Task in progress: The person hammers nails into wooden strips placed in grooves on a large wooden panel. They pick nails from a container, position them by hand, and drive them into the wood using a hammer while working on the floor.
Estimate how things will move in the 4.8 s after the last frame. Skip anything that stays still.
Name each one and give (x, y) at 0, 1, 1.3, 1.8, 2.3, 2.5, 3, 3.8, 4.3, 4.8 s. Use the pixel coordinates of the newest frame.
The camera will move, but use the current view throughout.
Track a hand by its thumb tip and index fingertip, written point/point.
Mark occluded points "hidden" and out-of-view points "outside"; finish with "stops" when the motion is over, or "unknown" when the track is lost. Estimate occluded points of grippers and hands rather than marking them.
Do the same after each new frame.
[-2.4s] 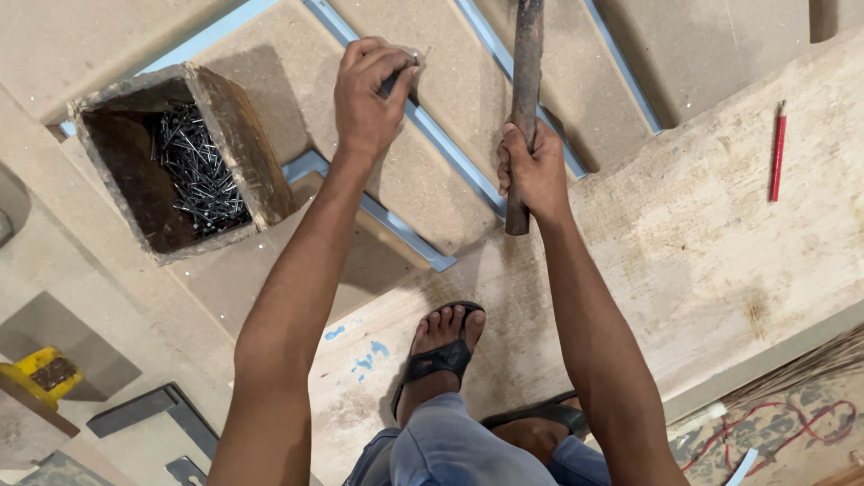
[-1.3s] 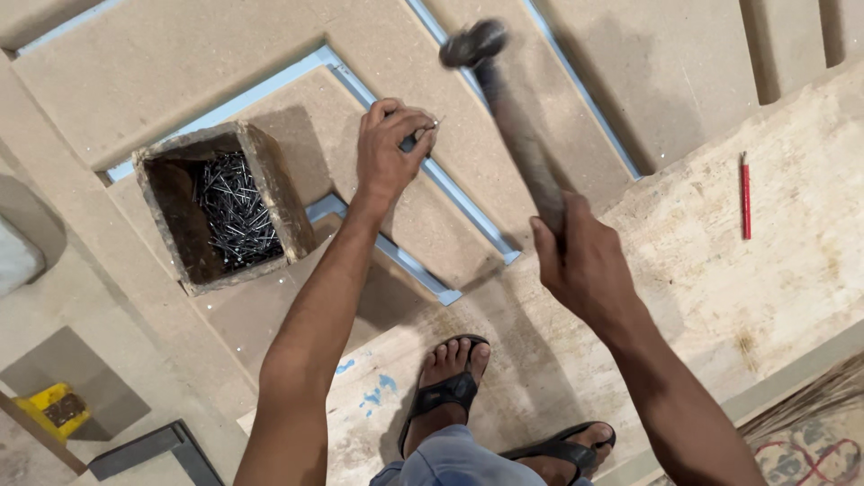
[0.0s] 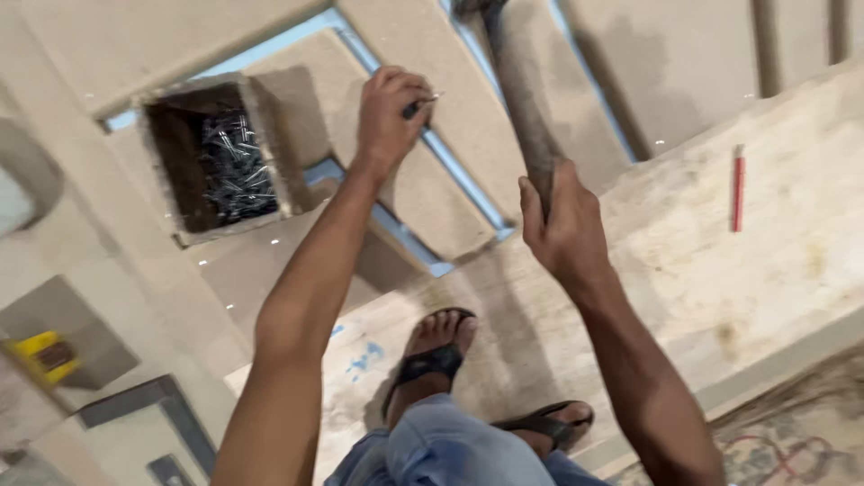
ball-peen hammer with wooden handle: (524, 105) (701, 169) (564, 123) (622, 184) (493, 161) (627, 132) (581, 170) (609, 151) (571, 166) (493, 162)
small steel nail: (433, 99) (432, 117) (432, 117) hidden hidden hidden hidden hidden hidden hidden
small steel nail: hidden hidden hidden hidden hidden (137, 194) (397, 197) (380, 197) (385, 207) (379, 202)
left hand: (431, 111)/(430, 101) (242, 168)/(242, 164) (234, 157)/(227, 152) (240, 170)/(235, 157) (214, 162)/(193, 144) (210, 184)/(209, 195) (391, 209)/(393, 192) (386, 213)/(388, 209) stops
right hand: (528, 195)/(545, 189) (547, 200)/(546, 200) (530, 207)/(542, 197) (528, 200)/(533, 186) (510, 205)/(526, 194) (544, 209)/(551, 201) (526, 225)/(530, 211) (539, 228)/(553, 216) (522, 223)/(536, 209) (496, 220)/(519, 196)

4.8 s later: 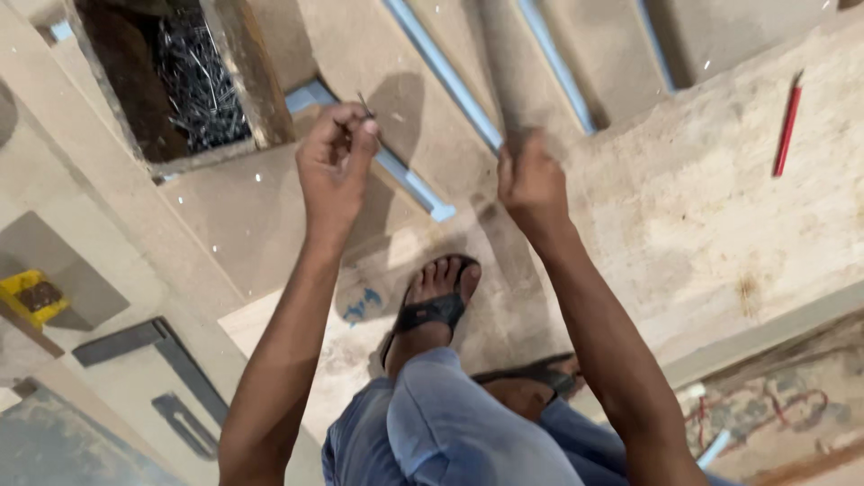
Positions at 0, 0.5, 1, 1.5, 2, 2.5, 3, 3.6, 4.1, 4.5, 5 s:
ball-peen hammer with wooden handle: (508, 74) (566, 56) (569, 60) (525, 25) outside (614, 10) (596, 6) (559, 1) outside outside outside
small steel nail: (365, 105) outside outside outside outside outside outside outside outside outside outside
left hand: (374, 121)/(374, 114) outside outside outside outside outside outside outside outside outside outside
right hand: (502, 147)/(533, 120) (542, 132)/(556, 130) (549, 130)/(562, 123) (531, 110)/(554, 103) (566, 97)/(586, 104) (561, 122)/(575, 128) (549, 119)/(558, 126) (529, 97)/(535, 109) (564, 65)/(573, 76) (589, 48)/(592, 47) (533, 60)/(537, 74)

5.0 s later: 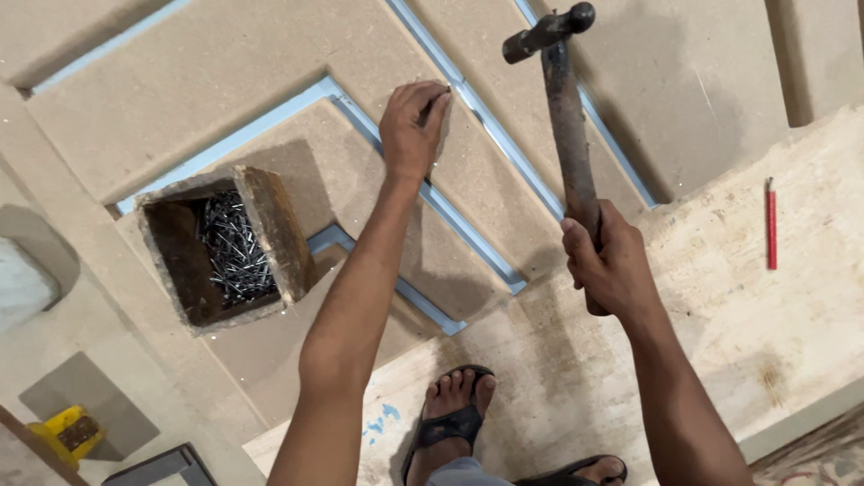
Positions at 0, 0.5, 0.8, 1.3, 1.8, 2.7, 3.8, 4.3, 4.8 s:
ball-peen hammer with wooden handle: (570, 142) (598, 147) (598, 153) (522, 127) (507, 139) (511, 145) (658, 107) (615, 125) (512, 140)
left hand: (447, 98)/(442, 91) (439, 97)/(437, 89) (436, 94)/(436, 89) (447, 101)/(443, 93) (448, 111)/(445, 102) (445, 113)/(441, 107) (433, 192)/(428, 168) stops
right hand: (565, 221)/(569, 226) (588, 222)/(591, 228) (585, 226)/(587, 230) (546, 216)/(566, 207) (528, 216)/(550, 212) (535, 223)/(541, 226) (589, 202)/(609, 188) (562, 192)/(576, 192) (533, 216)/(552, 204)

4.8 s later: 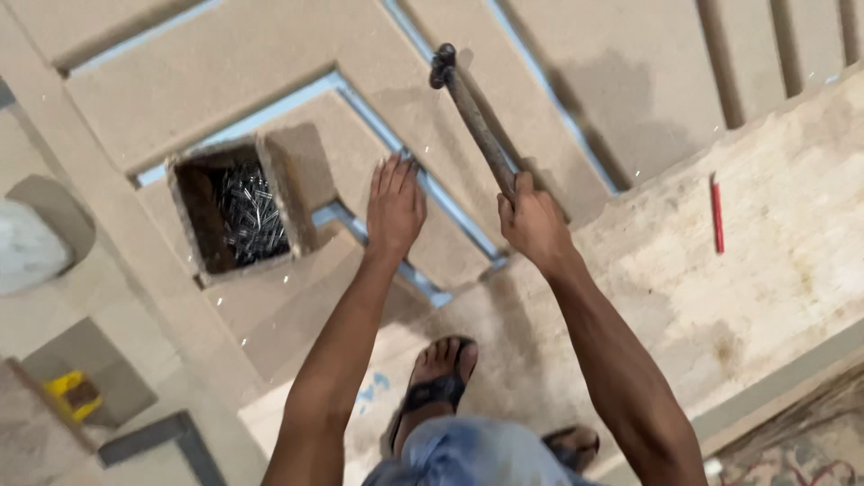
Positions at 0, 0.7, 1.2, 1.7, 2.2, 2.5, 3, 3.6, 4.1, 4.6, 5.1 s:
ball-peen hammer with wooden handle: (482, 132) (511, 139) (479, 124) (495, 117) (494, 125) (497, 137) (482, 138) (484, 117) (469, 116) (443, 108) (452, 101)
wooden box of nails: (239, 209) (239, 209) (239, 209) (239, 209) (239, 209) (239, 209) (239, 209) (239, 209) (234, 251) (232, 287) (232, 287)
small steel nail: hidden hidden hidden hidden hidden hidden hidden hidden hidden (304, 184) (317, 78)
left hand: (415, 187)/(411, 164) (415, 187)/(412, 166) (415, 187)/(413, 166) (414, 188)/(410, 167) (411, 180)/(409, 156) (345, 178)/(337, 161) (285, 215)/(276, 207) (261, 230)/(255, 228) (207, 264)/(191, 266) (324, 186)/(311, 179) (329, 74)/(328, 78)
right hand: (502, 198)/(518, 188) (506, 205)/(527, 182) (496, 196)/(513, 179) (504, 189)/(517, 174) (500, 190)/(512, 182) (476, 174)/(483, 178) (461, 162)/(467, 167) (465, 148)/(469, 150) (455, 147)/(461, 151) (434, 139)/(437, 145) (442, 135)/(443, 139)

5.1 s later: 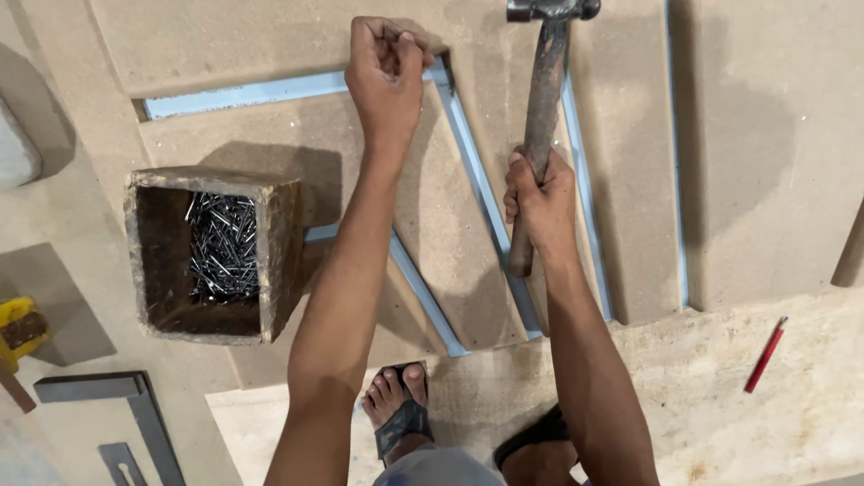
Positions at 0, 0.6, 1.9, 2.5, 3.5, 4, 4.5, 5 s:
ball-peen hammer with wooden handle: (540, 121) (544, 118) (502, 56) (499, 61) (581, 21) (595, 52) (466, 87) (465, 93)
small steel nail: (400, 39) (396, 35) (434, 23) (436, 29) (415, 31) (415, 31) hidden hidden
left hand: (410, 37)/(406, 40) (398, 53)/(399, 42) (426, 32)/(426, 22) (423, 33)/(421, 23) (382, 139)/(383, 119) (215, 240)/(204, 225) (228, 239)/(221, 231) (201, 249)/(201, 242)
right hand: (514, 156)/(511, 160) (516, 155)/(514, 160) (519, 139)/(535, 113) (515, 148)/(527, 147) (538, 121)/(561, 115) (515, 127)/(537, 119) (485, 137)/(509, 125) (488, 150)/(509, 139)

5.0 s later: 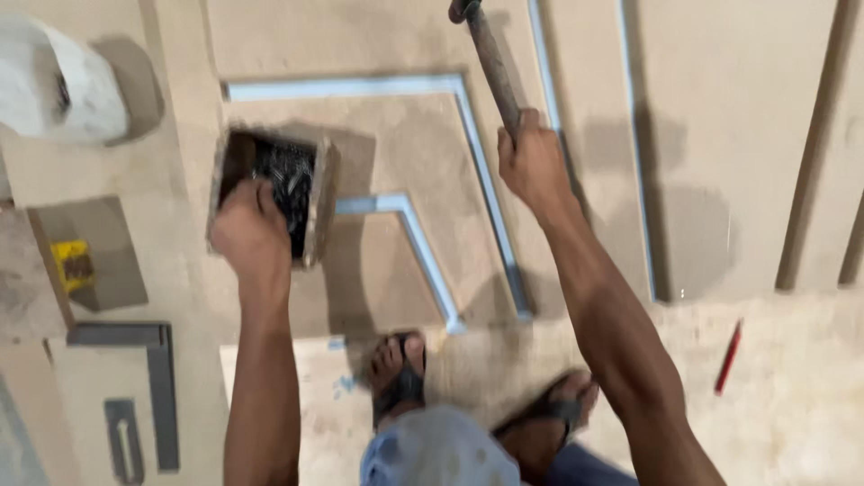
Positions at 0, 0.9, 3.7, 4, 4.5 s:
ball-peen hammer with wooden handle: (497, 78) (547, 59) outside outside outside
left hand: (265, 180)/(265, 175) (364, 193)/(362, 163) outside outside outside
right hand: (511, 128)/(529, 120) (528, 113)/(539, 109) (461, 22)/(481, 16) (450, 25)/(463, 15) outside

